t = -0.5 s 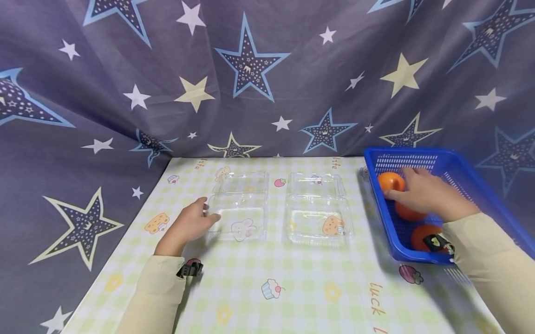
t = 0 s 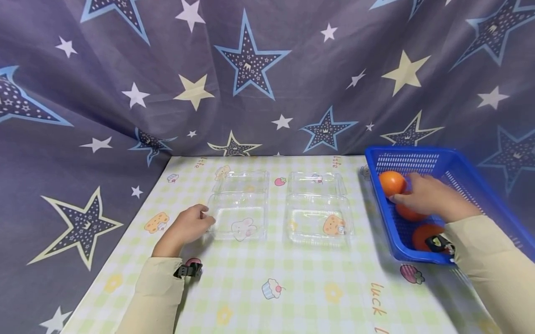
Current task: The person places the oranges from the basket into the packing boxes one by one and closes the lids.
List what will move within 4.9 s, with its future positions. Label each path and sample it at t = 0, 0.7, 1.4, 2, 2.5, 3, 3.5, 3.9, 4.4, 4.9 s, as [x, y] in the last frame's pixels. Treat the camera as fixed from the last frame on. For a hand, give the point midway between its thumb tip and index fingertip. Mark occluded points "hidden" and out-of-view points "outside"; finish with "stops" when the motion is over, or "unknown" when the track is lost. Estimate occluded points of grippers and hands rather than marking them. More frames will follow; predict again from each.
orange: [409, 210] [407, 203] [409, 201] [411, 197] [414, 193] [415, 190] [407, 187] [393, 187] [371, 190] [337, 190]
right hand: [390, 187] [392, 201] [394, 206] [396, 199] [399, 191] [397, 187] [391, 181] [379, 180] [357, 181] [331, 178]

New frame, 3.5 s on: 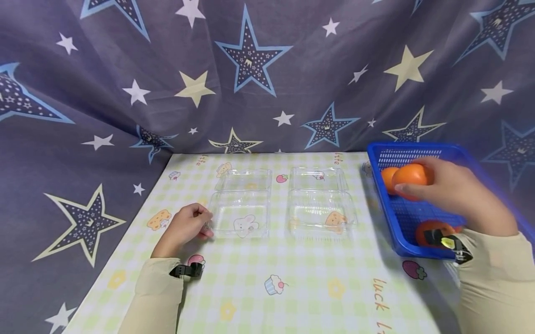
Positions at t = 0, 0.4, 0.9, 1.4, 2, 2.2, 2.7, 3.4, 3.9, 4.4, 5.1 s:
orange: [412, 182] [400, 180] [378, 183] [347, 182] [313, 186] [304, 188] [280, 194] [260, 202] [250, 205] [243, 212] [237, 214]
right hand: [393, 178] [381, 176] [359, 177] [332, 175] [300, 184] [290, 187] [269, 192] [250, 201] [241, 204] [236, 213] [231, 217]

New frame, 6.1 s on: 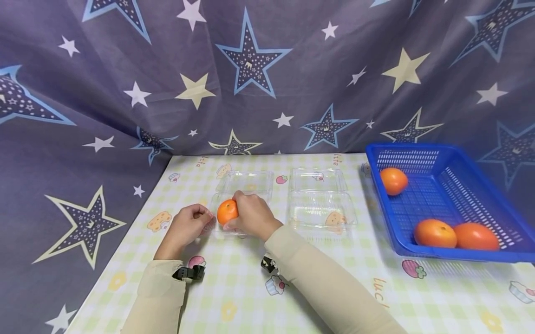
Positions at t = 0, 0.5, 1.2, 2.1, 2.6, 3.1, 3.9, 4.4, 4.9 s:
right hand: [223, 215] [221, 214] [219, 214] [222, 210] [232, 203] [248, 195] [271, 180] [287, 174] [306, 169]

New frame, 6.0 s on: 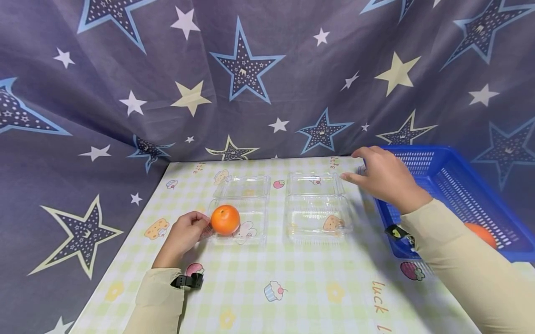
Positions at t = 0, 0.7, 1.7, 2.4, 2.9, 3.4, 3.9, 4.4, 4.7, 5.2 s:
right hand: [340, 167] [356, 166] [375, 171] [378, 178] [375, 181] [374, 182] [371, 184] [373, 190] stops

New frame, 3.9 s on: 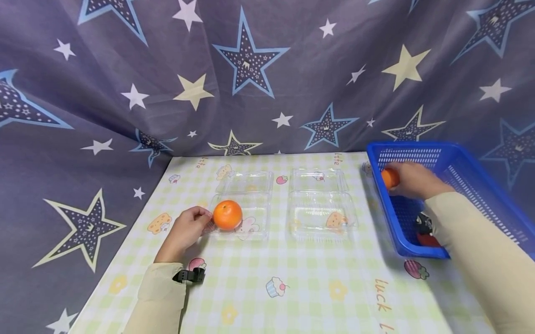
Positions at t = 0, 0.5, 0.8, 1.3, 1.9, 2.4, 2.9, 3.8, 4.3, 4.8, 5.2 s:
orange: [390, 178] [393, 185] [394, 186] [397, 184] [401, 180] [401, 175] [404, 174] [386, 169] [364, 170] [337, 176] [325, 181]
right hand: [376, 181] [378, 187] [378, 188] [381, 186] [384, 182] [383, 176] [384, 176] [371, 168] [350, 169] [326, 175] [316, 179]

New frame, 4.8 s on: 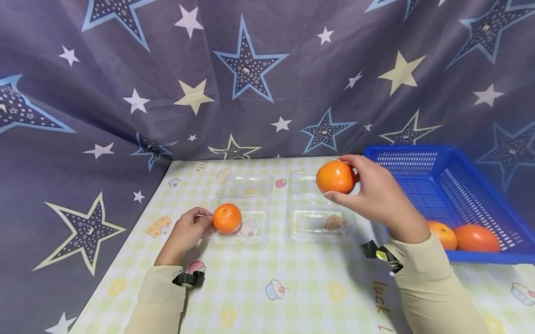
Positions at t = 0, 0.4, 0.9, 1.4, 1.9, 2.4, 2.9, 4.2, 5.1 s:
orange: [335, 178] [324, 182] [306, 190] [289, 191] [275, 191] [271, 194] [262, 203] [258, 208] [253, 211]
right hand: [325, 178] [315, 182] [294, 190] [278, 192] [264, 191] [261, 194] [253, 202] [250, 209] [245, 211]

